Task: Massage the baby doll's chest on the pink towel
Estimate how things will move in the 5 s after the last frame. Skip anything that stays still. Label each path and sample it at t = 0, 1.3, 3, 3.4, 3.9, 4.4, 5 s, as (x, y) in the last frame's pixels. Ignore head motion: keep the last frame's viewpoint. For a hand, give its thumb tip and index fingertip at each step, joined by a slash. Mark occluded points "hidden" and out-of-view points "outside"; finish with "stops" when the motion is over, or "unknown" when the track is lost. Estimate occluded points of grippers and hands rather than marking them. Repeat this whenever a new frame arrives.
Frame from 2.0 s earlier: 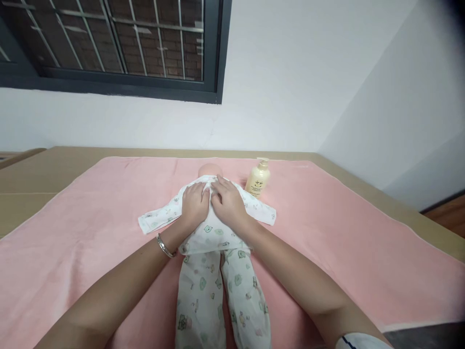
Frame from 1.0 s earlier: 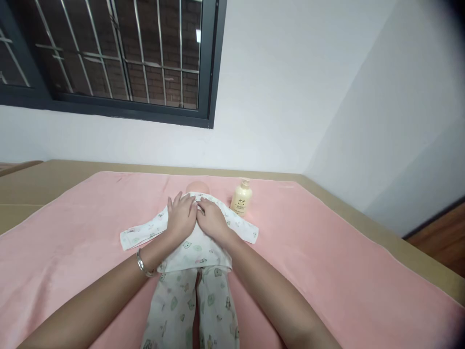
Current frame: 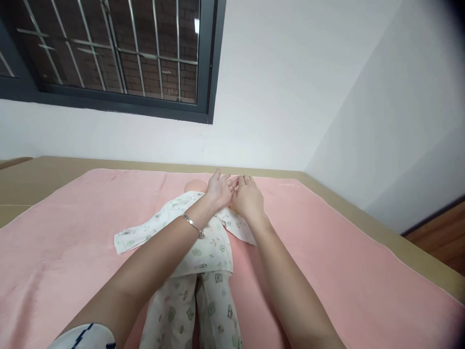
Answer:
baby doll in white patterned pajamas: (202, 252) (202, 252) (190, 252) (196, 251) (197, 252) (200, 251) (201, 251)
left hand: (220, 167)/(230, 173) (162, 187)/(201, 195) (186, 200)/(181, 188) (180, 200)/(183, 193) (181, 205)/(185, 197) (186, 208)/(187, 197) (188, 210)/(195, 205)
right hand: (238, 188)/(239, 176) (135, 271)/(152, 204) (178, 216)/(178, 199) (193, 208)/(197, 198) (192, 208)/(196, 198) (196, 205)/(201, 196) (196, 206)/(199, 197)

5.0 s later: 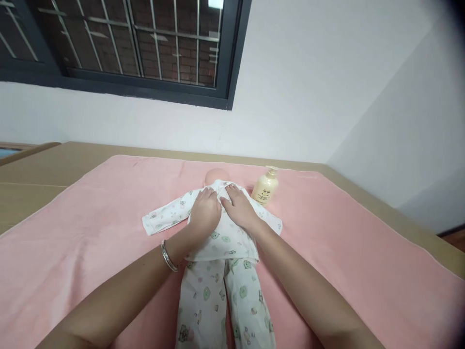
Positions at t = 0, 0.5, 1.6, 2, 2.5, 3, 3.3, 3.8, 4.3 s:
left hand: (215, 199)/(220, 194) (217, 201)/(217, 194) (216, 198)/(213, 189) (216, 197)/(214, 194) (218, 201)/(215, 203) (215, 195)/(211, 195) (216, 199)/(214, 201) (217, 199)/(212, 191) (217, 197)/(215, 192)
right hand: (222, 195)/(223, 186) (223, 198)/(219, 193) (222, 196)/(219, 188) (224, 196)/(222, 194) (222, 196)/(223, 188) (221, 198)/(220, 194) (222, 196)/(224, 187) (224, 194)/(222, 192) (224, 198)/(222, 202)

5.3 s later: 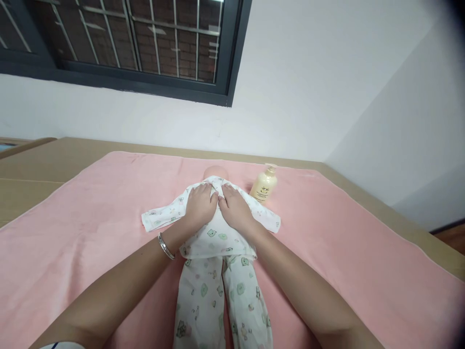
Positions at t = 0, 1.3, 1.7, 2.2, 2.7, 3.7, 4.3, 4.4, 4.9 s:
left hand: (215, 191)/(214, 188) (215, 198)/(213, 196) (213, 194)/(213, 193) (214, 193)/(213, 188) (214, 192)/(213, 190) (216, 197)/(215, 197) (213, 193)/(214, 187) stops
right hand: (220, 195)/(221, 185) (221, 196)/(219, 194) (218, 203)/(219, 194) (220, 195)/(222, 185) (221, 197)/(222, 195) (223, 194)/(220, 195) (220, 196)/(219, 187) (220, 195)/(220, 184) (220, 195)/(218, 183)

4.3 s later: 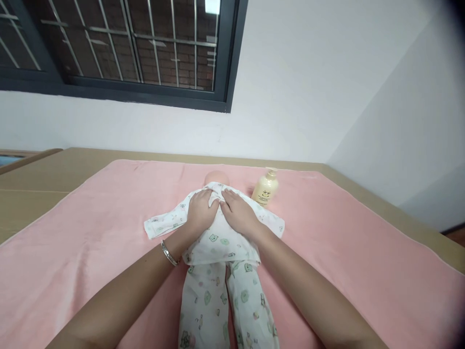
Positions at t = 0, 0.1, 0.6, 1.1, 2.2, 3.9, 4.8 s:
left hand: (215, 198)/(216, 193) (215, 198)/(215, 191) (212, 196)/(214, 190) (215, 198)/(218, 191) (249, 168)/(263, 172) (204, 240)/(247, 207) (205, 189)/(212, 191)
right hand: (221, 201)/(220, 192) (221, 200)/(221, 189) (221, 201)/(219, 188) (224, 201)/(219, 190) (271, 181)/(269, 168) (192, 319)/(217, 274) (221, 201)/(224, 190)

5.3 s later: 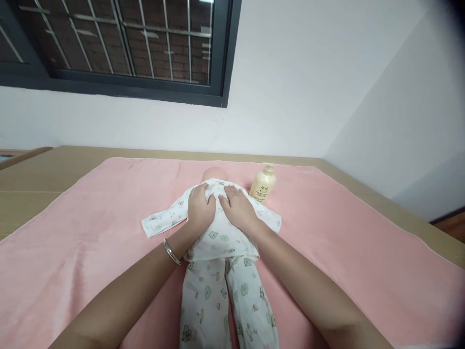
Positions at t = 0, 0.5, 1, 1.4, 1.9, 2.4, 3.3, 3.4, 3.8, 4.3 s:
left hand: (210, 194)/(210, 185) (216, 199)/(217, 194) (217, 199)/(211, 193) (216, 196)/(212, 190) (215, 199)/(215, 195) (214, 194)/(211, 188) (215, 198)/(210, 194) stops

